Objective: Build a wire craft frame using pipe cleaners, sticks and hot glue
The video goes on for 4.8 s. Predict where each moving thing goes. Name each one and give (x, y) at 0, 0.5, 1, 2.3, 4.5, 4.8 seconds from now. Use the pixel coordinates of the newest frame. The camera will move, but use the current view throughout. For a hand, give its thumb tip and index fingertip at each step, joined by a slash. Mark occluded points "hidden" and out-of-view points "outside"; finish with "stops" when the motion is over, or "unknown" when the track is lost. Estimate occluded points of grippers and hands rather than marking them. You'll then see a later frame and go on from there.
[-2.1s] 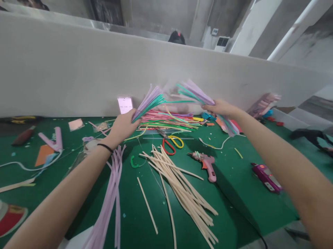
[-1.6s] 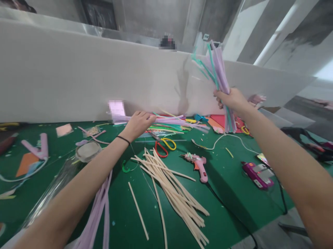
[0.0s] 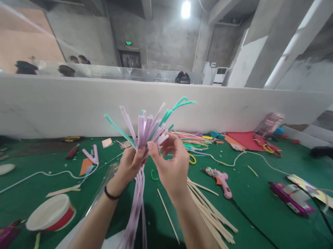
mixed lilac and teal pipe cleaner bundle: (143, 137) (144, 142) (134, 139) (140, 138) hidden (70, 137)
right hand: (150, 145)/(158, 139) (158, 143)/(161, 143) (161, 139)/(159, 141) (156, 146)/(154, 146) (134, 168)/(137, 168) (134, 157)/(134, 146)

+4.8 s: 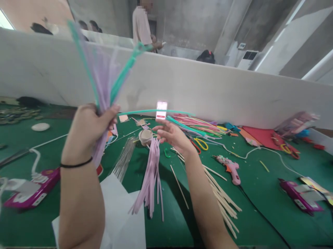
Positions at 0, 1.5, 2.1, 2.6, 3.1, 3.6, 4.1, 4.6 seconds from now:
mixed lilac and teal pipe cleaner bundle: (104, 100) (160, 123) hidden hidden (119, 105) (145, 124) (165, 127) (158, 123)
single lilac pipe cleaner: hidden hidden (195, 125) (239, 119) (168, 175) (166, 177) hidden hidden
left hand: (120, 109)/(112, 122) (169, 131)/(172, 138) unknown
right hand: (157, 130)/(156, 122) (186, 122)/(180, 125) (221, 110)/(213, 118) (316, 116)/(295, 121) (167, 126)/(166, 132) (159, 134)/(156, 122) (161, 123)/(160, 132) (173, 118)/(170, 126)

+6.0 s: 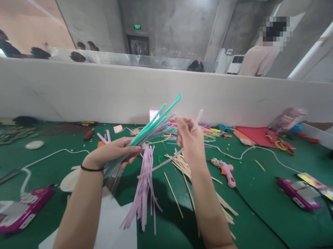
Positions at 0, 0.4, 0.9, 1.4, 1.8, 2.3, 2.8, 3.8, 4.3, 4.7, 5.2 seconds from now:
mixed lilac and teal pipe cleaner bundle: (142, 137) (141, 140) (140, 143) (114, 135) (117, 136) (126, 135) (130, 134) (145, 139) (146, 140) (143, 141) (180, 112)
pair of lilac pipe cleaners: (180, 151) (187, 146) (204, 137) (221, 130) (184, 163) (159, 185) hidden hidden hidden hidden hidden
left hand: (143, 149)/(138, 154) (142, 151)/(138, 154) (137, 152)/(135, 156) (108, 145)/(114, 152) (115, 145)/(120, 154) (126, 149)/(125, 147) (134, 134)/(131, 148) (146, 138)/(142, 158) (148, 139)/(142, 153) (146, 152)/(139, 156) (147, 134)/(150, 134)
right hand: (180, 117)/(179, 122) (177, 121)/(177, 119) (199, 117)/(196, 122) (256, 113)/(247, 114) (187, 115)/(185, 122) (149, 137)/(156, 138) (138, 145)/(145, 132) (145, 134)/(151, 145) (148, 134)/(151, 144) (140, 137)/(136, 144) (178, 117)/(180, 118)

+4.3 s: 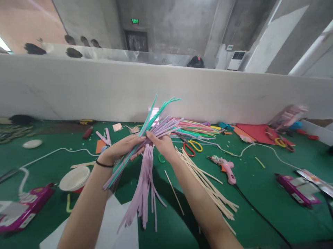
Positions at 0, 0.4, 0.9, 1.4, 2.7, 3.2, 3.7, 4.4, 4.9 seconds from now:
mixed lilac and teal pipe cleaner bundle: (146, 138) (144, 139) (179, 109) (182, 125) (182, 126) (184, 125) (187, 114) (182, 125) (182, 129)
left hand: (147, 138)/(141, 151) (145, 150)/(139, 155) (147, 132)/(149, 132) (163, 134)/(164, 134) unknown
right hand: (147, 133)/(151, 143) (139, 136)/(135, 143) (177, 115)/(180, 116) (181, 131)/(181, 126) (182, 132)/(181, 125) (185, 127)/(183, 123) (188, 120)/(187, 118) (177, 136)/(181, 125) (185, 127)/(184, 119)

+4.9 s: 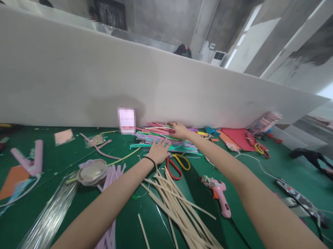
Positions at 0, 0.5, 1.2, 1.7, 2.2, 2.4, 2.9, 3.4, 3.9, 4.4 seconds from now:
lilac pipe cleaner bundle: (108, 204) (108, 204) (108, 204) (108, 204) (108, 204) (108, 204) (108, 204) (108, 204) (100, 245) (102, 234)
cream pipe cleaner bundle: (182, 211) (182, 211) (182, 211) (182, 211) (182, 211) (182, 211) (182, 211) (182, 211) (191, 221) (185, 207)
red pipe cleaner bundle: (169, 129) (169, 133) (176, 144) (174, 137) (172, 129) (172, 128) (172, 129) (176, 131) stops
left hand: (169, 154)/(171, 143) (170, 152)/(170, 146) (167, 169)/(167, 156) (165, 174)/(166, 158) (169, 170)/(173, 156) (171, 169)/(175, 155) (169, 168)/(168, 153) (158, 160)/(160, 150) (122, 218)/(97, 218) (119, 217)/(114, 217)
right hand: (170, 135)/(169, 124) (169, 141)/(169, 130) (167, 156)/(168, 135) (166, 140)/(168, 132) (169, 134)/(169, 132) (169, 131)/(170, 132) (169, 128)/(168, 126) (171, 143)/(170, 132) (167, 185)/(169, 168) (174, 211)/(175, 192)

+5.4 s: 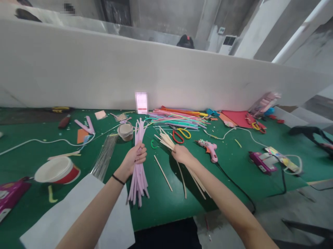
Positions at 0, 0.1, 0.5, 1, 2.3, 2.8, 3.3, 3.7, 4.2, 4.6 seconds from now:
lilac pipe cleaner bundle: (138, 159) (139, 161) (137, 162) (135, 165) hidden hidden hidden (141, 139) (140, 139) (145, 143)
cream pipe cleaner bundle: (183, 159) (182, 156) (170, 167) (165, 162) (173, 134) (176, 126) (180, 113) (171, 135) (170, 136) (164, 139)
left hand: (145, 142)/(142, 149) (145, 144)/(142, 150) (143, 147)/(137, 153) (143, 147)/(134, 159) unknown
right hand: (173, 152)/(174, 152) (173, 149)/(173, 150) (158, 167)/(164, 163) (161, 135)/(169, 146) (148, 127)/(149, 132) unknown

